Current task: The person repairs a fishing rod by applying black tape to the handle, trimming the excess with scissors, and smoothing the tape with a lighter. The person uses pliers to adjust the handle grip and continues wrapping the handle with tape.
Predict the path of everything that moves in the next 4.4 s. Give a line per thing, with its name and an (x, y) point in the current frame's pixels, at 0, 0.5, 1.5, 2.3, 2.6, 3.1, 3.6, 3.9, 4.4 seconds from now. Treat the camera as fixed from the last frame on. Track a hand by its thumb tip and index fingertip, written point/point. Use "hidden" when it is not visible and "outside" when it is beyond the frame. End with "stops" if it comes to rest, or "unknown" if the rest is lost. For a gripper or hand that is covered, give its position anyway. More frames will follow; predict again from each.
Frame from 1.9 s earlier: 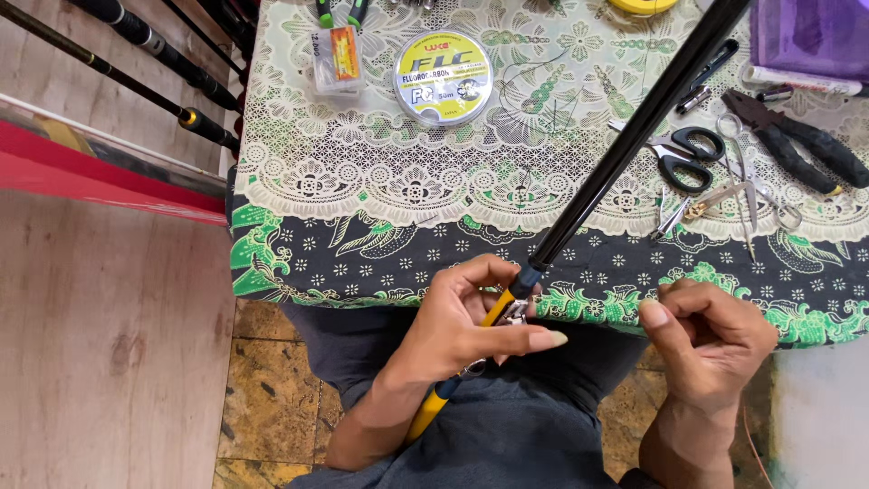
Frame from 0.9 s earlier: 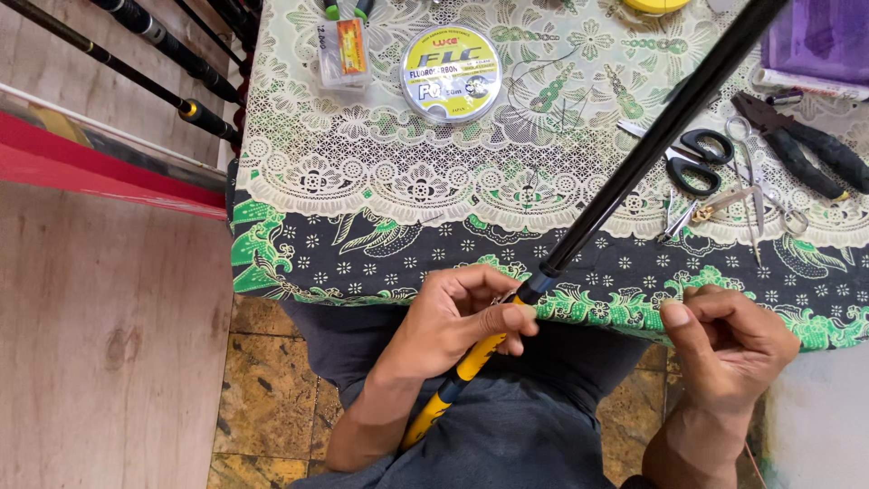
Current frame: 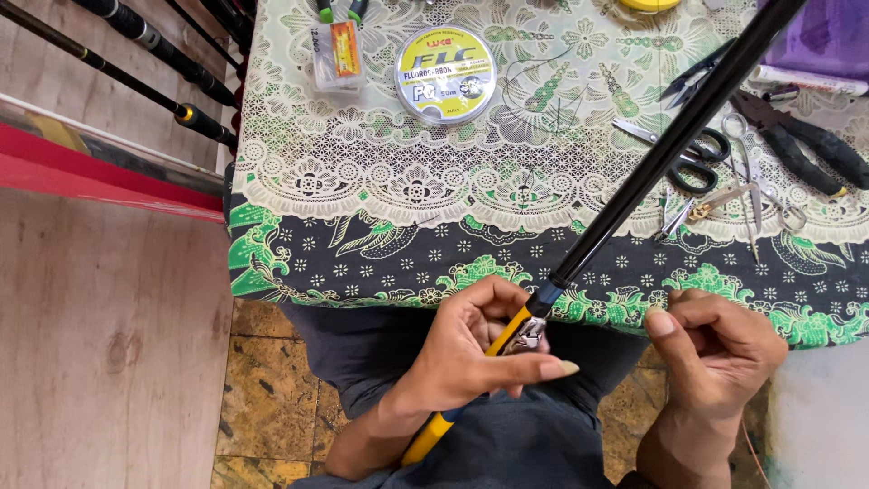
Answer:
black and yellow fishing rod: (585, 249) (596, 249) (596, 252) (561, 234) (563, 234) (567, 231) (574, 234) (576, 239) (582, 243)
left hand: (560, 369)/(532, 320) (535, 340)/(530, 325) (548, 349)/(517, 252) (535, 325)/(492, 294) (517, 317)/(508, 297) (529, 320)/(507, 290) (514, 309)/(519, 308) (532, 338)/(502, 301) (534, 335)/(504, 294)

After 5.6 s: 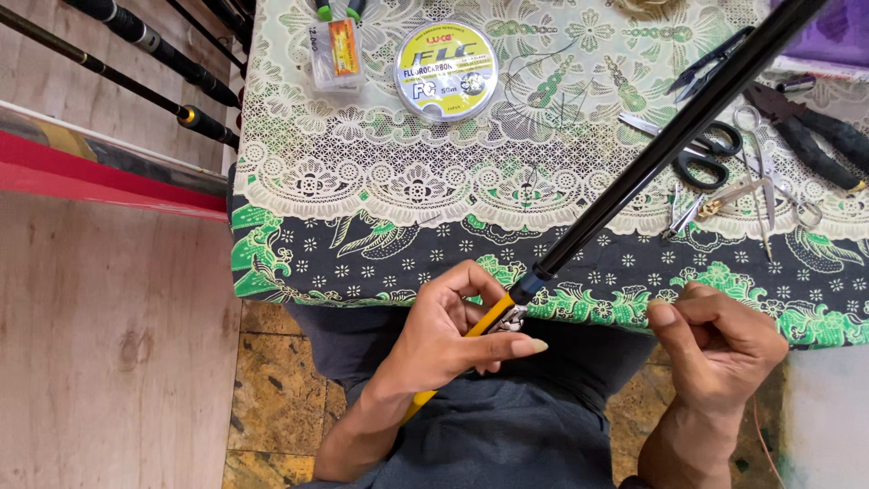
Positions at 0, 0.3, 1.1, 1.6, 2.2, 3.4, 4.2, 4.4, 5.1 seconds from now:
black and yellow fishing rod: (576, 238) (586, 241) (582, 239) (592, 251) (596, 248) stops
left hand: (532, 346)/(499, 307) (511, 304)/(522, 321) (528, 327)/(502, 293) (543, 356)/(508, 311) (512, 306)/(530, 335) (526, 305)/(541, 331) (546, 343)/(532, 307) (544, 333)/(522, 318) (547, 321)/(538, 262)
right hand: (655, 303)/(671, 327) (656, 302)/(670, 328) (658, 303)/(670, 323) (648, 302)/(663, 327) (644, 300)/(667, 329) (637, 296)/(653, 326) stops

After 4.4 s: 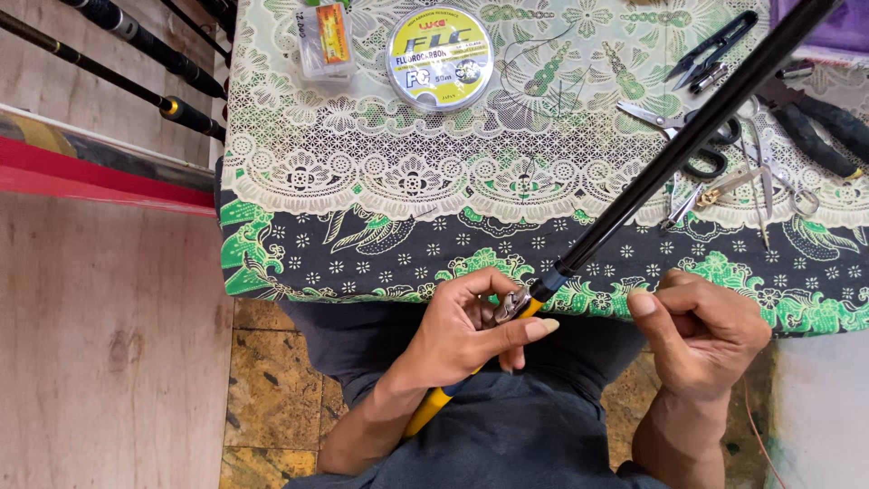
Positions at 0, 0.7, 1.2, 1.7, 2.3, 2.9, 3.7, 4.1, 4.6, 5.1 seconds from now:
black and yellow fishing rod: (592, 239) (597, 236) (600, 221) (584, 189) (552, 119) (537, 117) (566, 110) (688, 102) (672, 44) (658, 62)
short piece of black thread: (530, 43) (530, 43) (530, 43) (530, 43) hidden hidden hidden (645, 50) (600, 126) (595, 100)
left hand: (546, 329)/(523, 314) (548, 317)/(540, 257) (547, 304)/(559, 260) (533, 278)/(547, 232) (508, 215)/(518, 163) (496, 211)/(501, 156) (509, 207)/(525, 152) (584, 193)/(639, 138) (616, 211)/(630, 84) (571, 161)/(625, 96)
right hand: (635, 288)/(650, 318) (634, 288)/(652, 319) (626, 281)/(645, 319) (604, 263)/(617, 284) (612, 48)/(604, 32) (572, 14)/(605, 26) (640, 13)/outside (657, 25)/(688, 16) (609, 146)/(667, 138) (618, 170)/(674, 163)

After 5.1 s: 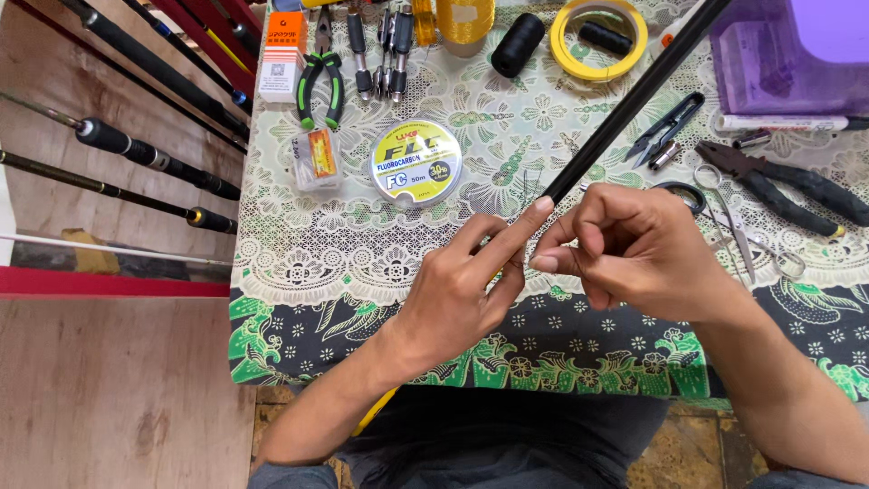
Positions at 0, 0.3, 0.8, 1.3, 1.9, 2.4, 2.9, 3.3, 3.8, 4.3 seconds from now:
black and yellow fishing rod: (572, 173) (566, 173) (572, 179) (574, 182) (573, 194) (517, 198) (495, 213) (491, 234) (507, 246) (508, 251)
short piece of black thread: (527, 204) (525, 197) (529, 199) (527, 207) (531, 207) hidden hidden hidden (476, 246) (480, 252)
left hand: (518, 254)/(543, 205) (513, 253)/(535, 206) (513, 262)/(541, 217) (509, 261)/(547, 218) (516, 270)/(544, 227) (488, 279)/(487, 233) (476, 289)/(469, 247) (467, 301)/(460, 264) (475, 319)/(464, 265) (484, 323)/(451, 311)
right hand: (547, 268)/(594, 261) (555, 249)/(610, 253) (563, 209)/(608, 233) (568, 205)/(592, 240) (606, 190)/(650, 206) (563, 251)/(505, 238) (551, 310)/(540, 301) (591, 322)/(609, 351) (600, 306)/(617, 333) (592, 303)/(607, 333)

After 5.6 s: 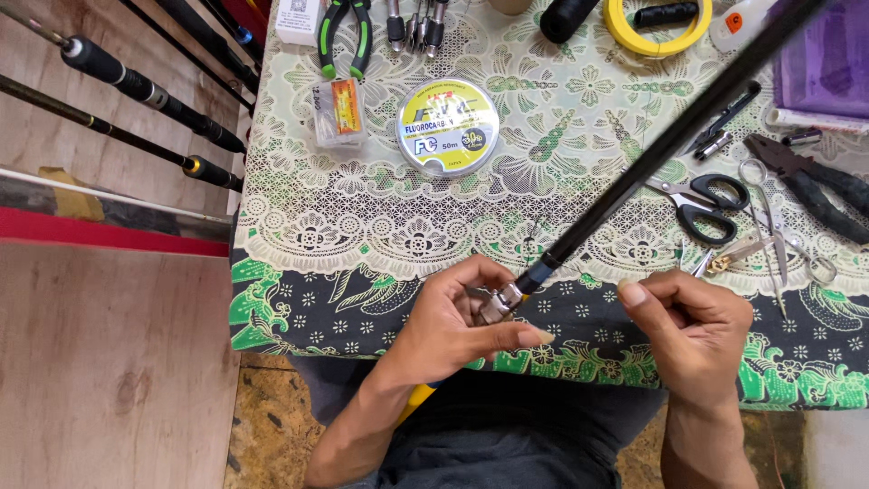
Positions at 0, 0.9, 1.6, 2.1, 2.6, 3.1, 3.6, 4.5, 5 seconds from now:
black and yellow fishing rod: (580, 232) (570, 229) (555, 222) (571, 220) (577, 230) (585, 241) (582, 234) stops
left hand: (537, 336)/(511, 295) (528, 317)/(501, 293) (519, 307)/(503, 304) (513, 302)/(532, 309) (519, 307)/(508, 317) (531, 328)/(490, 301) (529, 309)/(531, 319) (545, 335)/(515, 308) (519, 309)/(532, 318)
right hand: (625, 287)/(629, 309) (639, 288)/(641, 311) (649, 290)/(652, 310) (646, 288)/(652, 312) (645, 290)/(651, 316) (639, 291)/(649, 319) (629, 292)/(635, 318) (617, 284)/(623, 310) (626, 289)/(633, 314)

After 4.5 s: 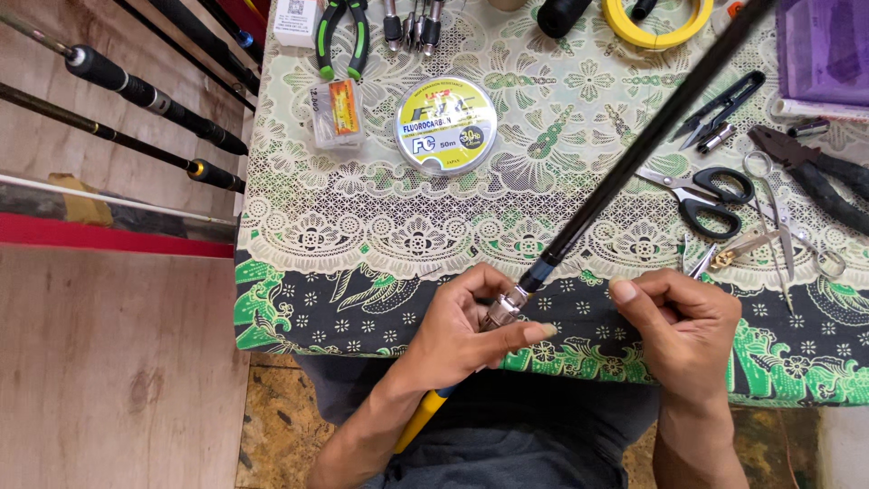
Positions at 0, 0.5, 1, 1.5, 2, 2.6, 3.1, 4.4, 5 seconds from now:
black and yellow fishing rod: (577, 225) (577, 227) (583, 244) (576, 241) (570, 233) stops
left hand: (543, 333)/(513, 306) (516, 307)/(531, 316) (540, 331)/(499, 302) (525, 321)/(524, 326) (536, 331)/(510, 295) (532, 324)/(501, 296) stops
right hand: (617, 281)/(624, 307) (627, 286)/(634, 311) (632, 293)/(637, 316) (630, 292)/(637, 315) (628, 289)/(637, 317) (624, 288)/(632, 316) stops

